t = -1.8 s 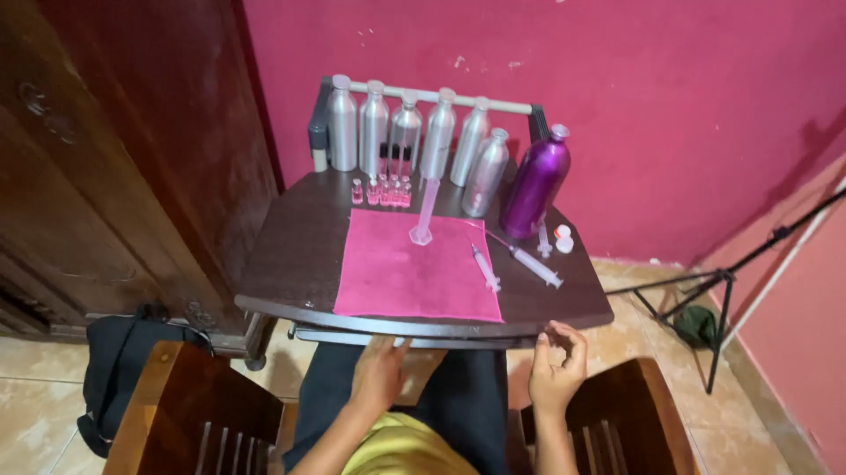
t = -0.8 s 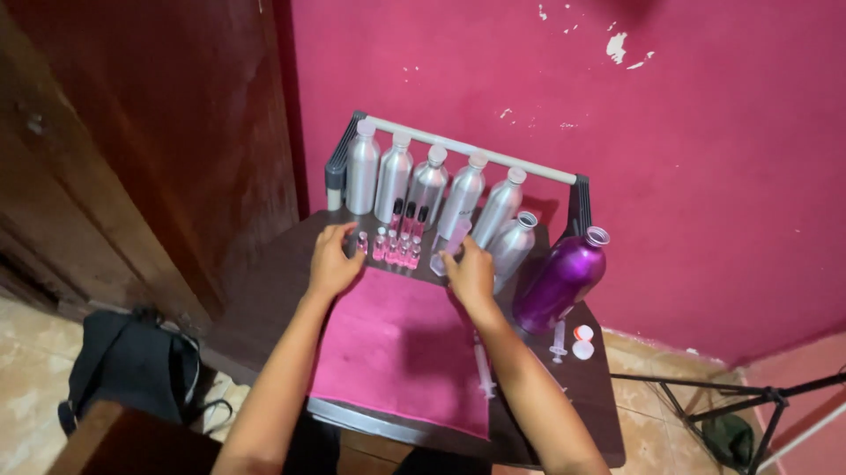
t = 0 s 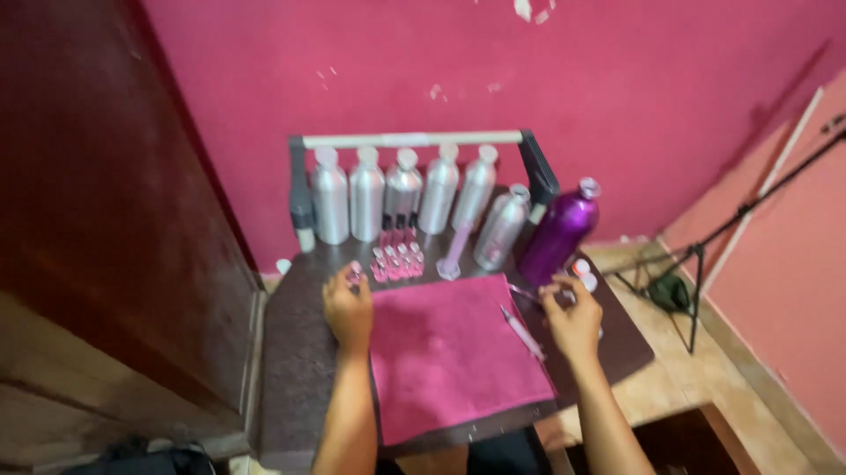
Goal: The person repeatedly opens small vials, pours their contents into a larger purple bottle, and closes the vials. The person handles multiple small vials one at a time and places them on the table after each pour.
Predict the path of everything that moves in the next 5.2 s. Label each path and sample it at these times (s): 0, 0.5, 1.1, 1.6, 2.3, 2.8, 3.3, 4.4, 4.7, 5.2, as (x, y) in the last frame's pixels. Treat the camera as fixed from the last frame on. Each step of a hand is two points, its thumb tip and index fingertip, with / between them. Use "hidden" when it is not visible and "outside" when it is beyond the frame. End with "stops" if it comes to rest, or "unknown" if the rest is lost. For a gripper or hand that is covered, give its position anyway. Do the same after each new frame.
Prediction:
small glass vial: (354, 277) (456, 274) (467, 285) (466, 289) (463, 291) (466, 291) (465, 302) (464, 312) stops
small silver vial cap: (356, 268) (450, 265) hidden hidden (456, 286) (418, 284) hidden hidden hidden hidden
small translucent vial stopper: hidden hidden (463, 281) (462, 285) (460, 286) (458, 288) (460, 299) (457, 312) (455, 311) hidden
left hand: (364, 278)/(354, 269) (457, 285)/(447, 263) (469, 288)/(470, 279) (468, 292)/(465, 271) (465, 290)/(454, 287) (439, 276)/(429, 282) (462, 307)/(451, 308) (462, 323)/(445, 324) stops
right hand: (544, 293)/(553, 280) (462, 292)/(458, 267) (462, 299)/(458, 286) (460, 304)/(458, 293) (461, 300)/(461, 293) (461, 301)/(459, 285) (468, 311)/(455, 295) (468, 318)/(456, 310) (465, 318)/(455, 306) (460, 319)/(455, 310)

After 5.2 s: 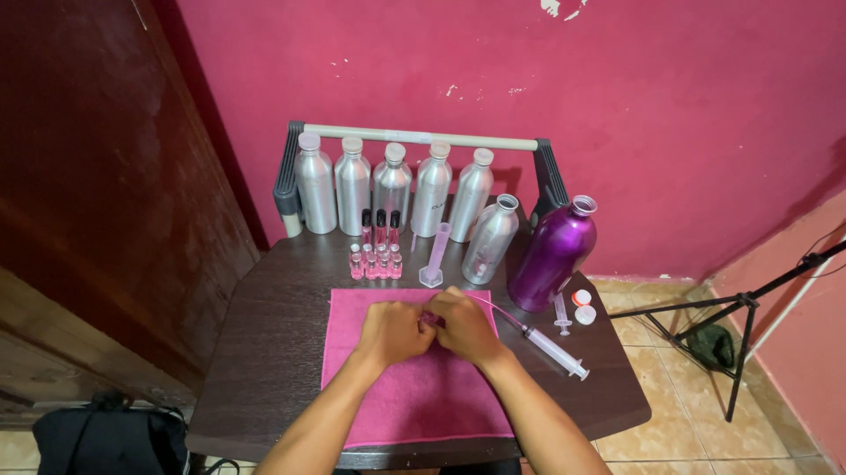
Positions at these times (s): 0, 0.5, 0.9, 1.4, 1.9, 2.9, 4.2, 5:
small glass vial: (430, 318) (429, 317) (429, 313) (428, 311) (429, 310) (450, 287) (604, 189) (608, 196)
left hand: (426, 328)/(414, 325) (426, 325)/(414, 321) (424, 321)/(413, 321) (424, 317)/(413, 319) (420, 314)/(407, 318) (421, 307)/(414, 320) stops
right hand: (430, 328)/(426, 317) (434, 324)/(425, 314) (433, 319)/(424, 315) (430, 315)/(423, 309) (431, 314)/(426, 308) (439, 294)/(445, 278) (609, 197)/(600, 195) (602, 209)/(603, 188)

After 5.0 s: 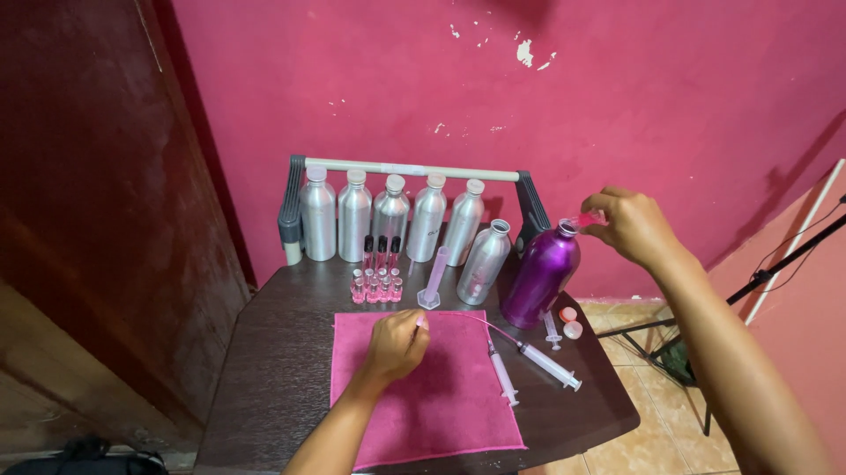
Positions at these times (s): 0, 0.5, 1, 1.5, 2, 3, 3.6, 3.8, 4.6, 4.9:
small glass vial: (590, 219) (584, 215) (582, 210) (581, 209) (583, 211) (580, 217) (607, 208) (605, 204) (584, 214) (583, 214)
right hand: (586, 231)/(585, 212) (579, 227)/(575, 206) (573, 220)/(568, 200) (573, 216)/(587, 195) (575, 213)/(592, 195) (575, 216)/(585, 207) (615, 211)/(622, 215) (612, 212)/(622, 206) (582, 217)/(593, 202) (580, 215)/(589, 202)

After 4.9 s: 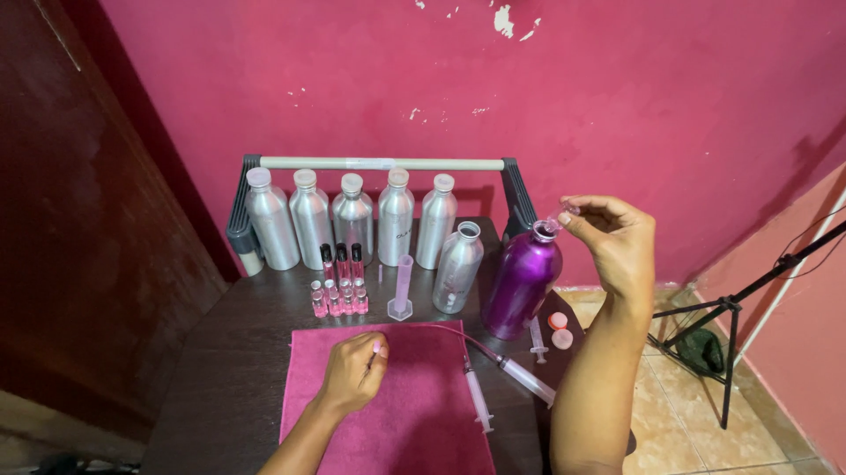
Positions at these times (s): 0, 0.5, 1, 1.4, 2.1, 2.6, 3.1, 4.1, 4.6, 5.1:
small glass vial: (562, 216) (565, 212) (560, 213) (562, 212) (561, 214) (559, 215) (556, 214) (559, 217) (560, 215) (596, 201)
right hand: (559, 218)/(570, 203) (555, 218)/(572, 195) (551, 219)/(566, 198) (559, 217)/(570, 196) (556, 220)/(566, 198) (554, 221)/(562, 199) (547, 218)/(565, 195) (554, 213)/(566, 191) (559, 222)/(574, 202) (591, 208)/(617, 212)

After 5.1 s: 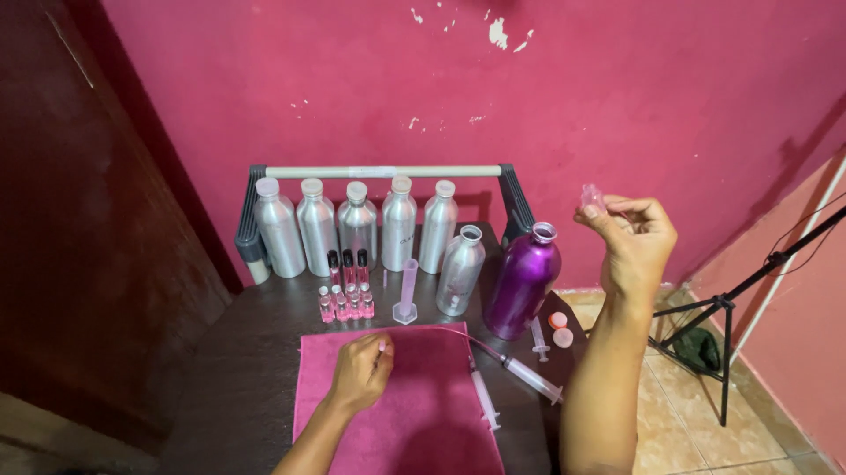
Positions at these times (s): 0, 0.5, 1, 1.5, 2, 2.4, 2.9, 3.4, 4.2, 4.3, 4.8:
small glass vial: (592, 202) (561, 246) (573, 235) (416, 333) (411, 341) (410, 346) (413, 341) stops
small translucent vial stopper: (383, 346) (387, 349) (385, 350) (396, 348) (398, 351) (401, 354) (401, 340) (400, 339) (394, 334) (394, 331) hidden
left hand: (388, 347)/(388, 360) (388, 352)/(382, 369) (387, 350)/(378, 371) (400, 352)/(392, 362) (403, 359)/(392, 372) (406, 365)/(388, 383) (396, 351)/(396, 365) (397, 344)/(393, 363) (393, 332)/(389, 347) (374, 329)/(385, 334) (393, 330)/(385, 316)
right hand: (588, 209)/(612, 212) (561, 253)/(559, 241) (568, 236)/(573, 227) (407, 342)/(414, 322) (411, 344)/(407, 335) (411, 347)/(399, 341) (410, 347)/(403, 338) (405, 351)/(398, 336) (399, 352)/(397, 334) (404, 346)/(403, 328) (402, 348)/(402, 329)

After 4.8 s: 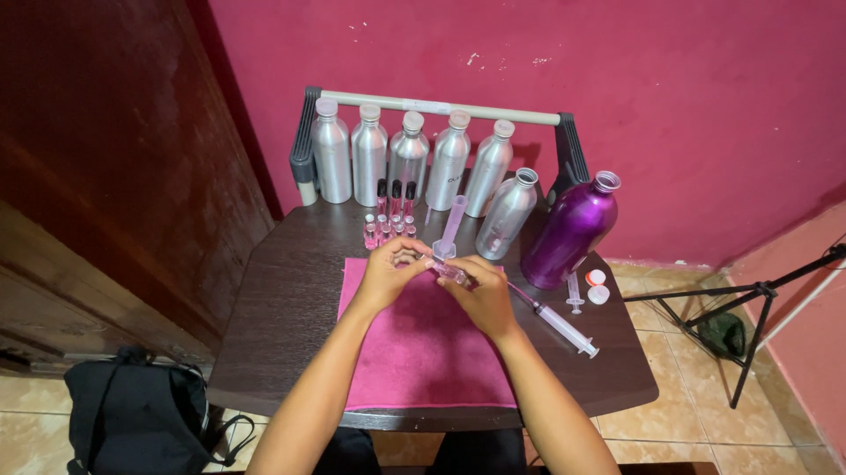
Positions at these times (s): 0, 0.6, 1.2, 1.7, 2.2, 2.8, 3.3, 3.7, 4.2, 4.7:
small glass vial: (448, 270) (450, 270) (448, 270) (426, 257) (351, 221) (429, 270) (433, 269) (433, 263) (351, 231) (347, 232)
small silver vial cap: (426, 259) (429, 260) (434, 264) (415, 249) (344, 212) (422, 262) (427, 262) (431, 255) (349, 222) (346, 224)
left hand: (433, 263)/(426, 249) (435, 269)/(424, 247) (446, 285)/(435, 254) (432, 270)/(418, 239) (359, 233)/(338, 206) (430, 270)/(425, 257) (432, 266)/(430, 252) (438, 280)/(427, 250) (355, 238)/(341, 216) (353, 238)/(342, 218)
right hand: (440, 280)/(443, 262) (440, 278)/(443, 262) (439, 278)/(444, 264) (433, 282)/(448, 254) (451, 270)/(457, 251) (427, 284)/(433, 266) (430, 280)/(432, 265) (434, 277)/(434, 262) (438, 278)/(442, 260) (437, 279)/(441, 265)

